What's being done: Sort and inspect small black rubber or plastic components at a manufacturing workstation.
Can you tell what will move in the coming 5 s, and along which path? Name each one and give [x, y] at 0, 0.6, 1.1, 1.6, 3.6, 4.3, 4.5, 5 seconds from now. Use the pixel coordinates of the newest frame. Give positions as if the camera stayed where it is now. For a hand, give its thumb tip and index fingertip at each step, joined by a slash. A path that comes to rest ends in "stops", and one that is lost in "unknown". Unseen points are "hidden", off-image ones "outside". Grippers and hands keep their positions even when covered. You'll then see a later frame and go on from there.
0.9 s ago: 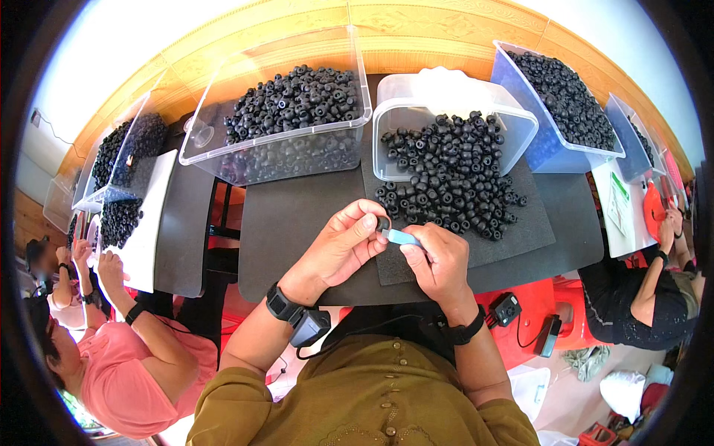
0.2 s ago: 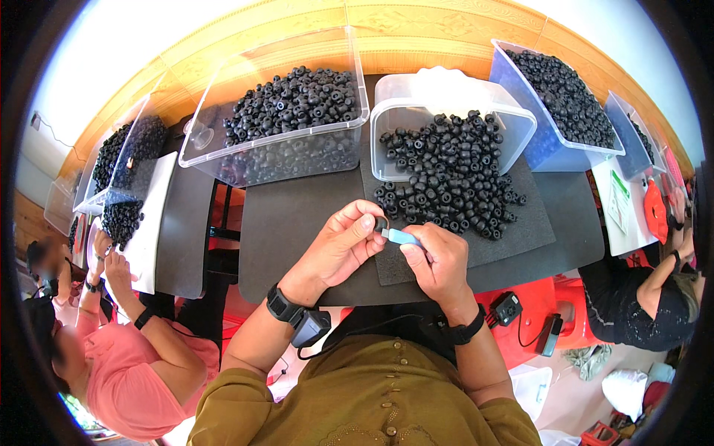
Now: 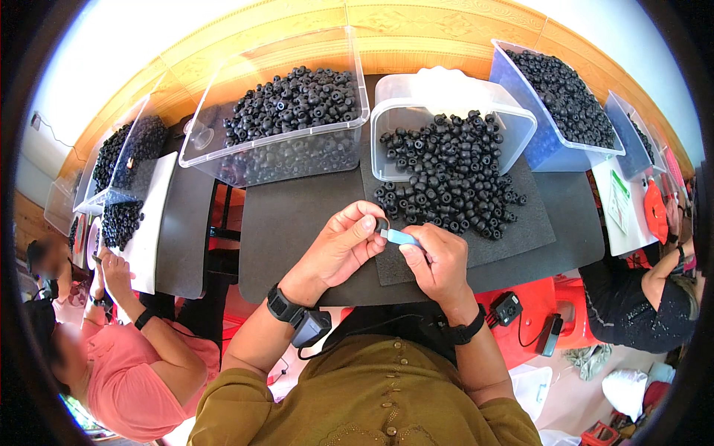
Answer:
blue-handled trimming knife: [402, 237] [402, 236] [432, 221] [433, 245] [409, 234] [408, 233] [407, 234] [437, 234]
small black rubber cap: [380, 225] [382, 226] [387, 241] hidden [390, 220] [390, 222] [388, 222] [398, 236]
left hand: [366, 215]/[376, 217] [369, 219]/[376, 216] [376, 233]/[382, 232] [405, 253]/[405, 250] [379, 217]/[388, 208] [378, 216]/[387, 211] [377, 217]/[385, 212] [388, 232]/[393, 230]
right hand: [401, 244]/[408, 236] [402, 243]/[410, 234] [430, 226]/[430, 220] [410, 247]/[415, 246] [407, 242]/[414, 232] [408, 242]/[415, 231] [408, 242]/[415, 232] [421, 240]/[426, 224]

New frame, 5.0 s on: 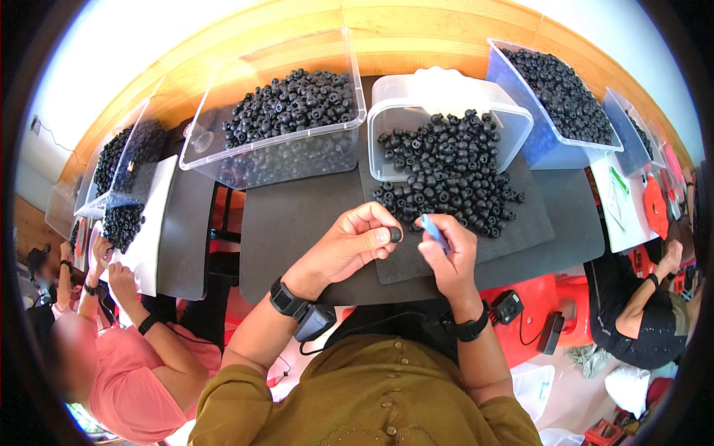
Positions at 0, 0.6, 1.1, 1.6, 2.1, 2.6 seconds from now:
blue-handled trimming knife: [434, 232] [435, 237] [469, 223] [472, 222] [453, 222] [407, 234]
small black rubber cap: [395, 234] [414, 260] [359, 195] hidden hidden hidden
small black rubber cap: hidden hidden hidden hidden [402, 221] [382, 216]
left hand: [385, 231]/[390, 229] [404, 255]/[408, 250] [347, 191]/[345, 182] [413, 243]/[411, 225] [398, 227]/[403, 218] [368, 212]/[382, 204]
right hand: [418, 238]/[423, 222] [412, 248]/[416, 248] [443, 218]/[444, 229] [449, 214]/[448, 218] [441, 223]/[441, 216] [406, 240]/[411, 231]

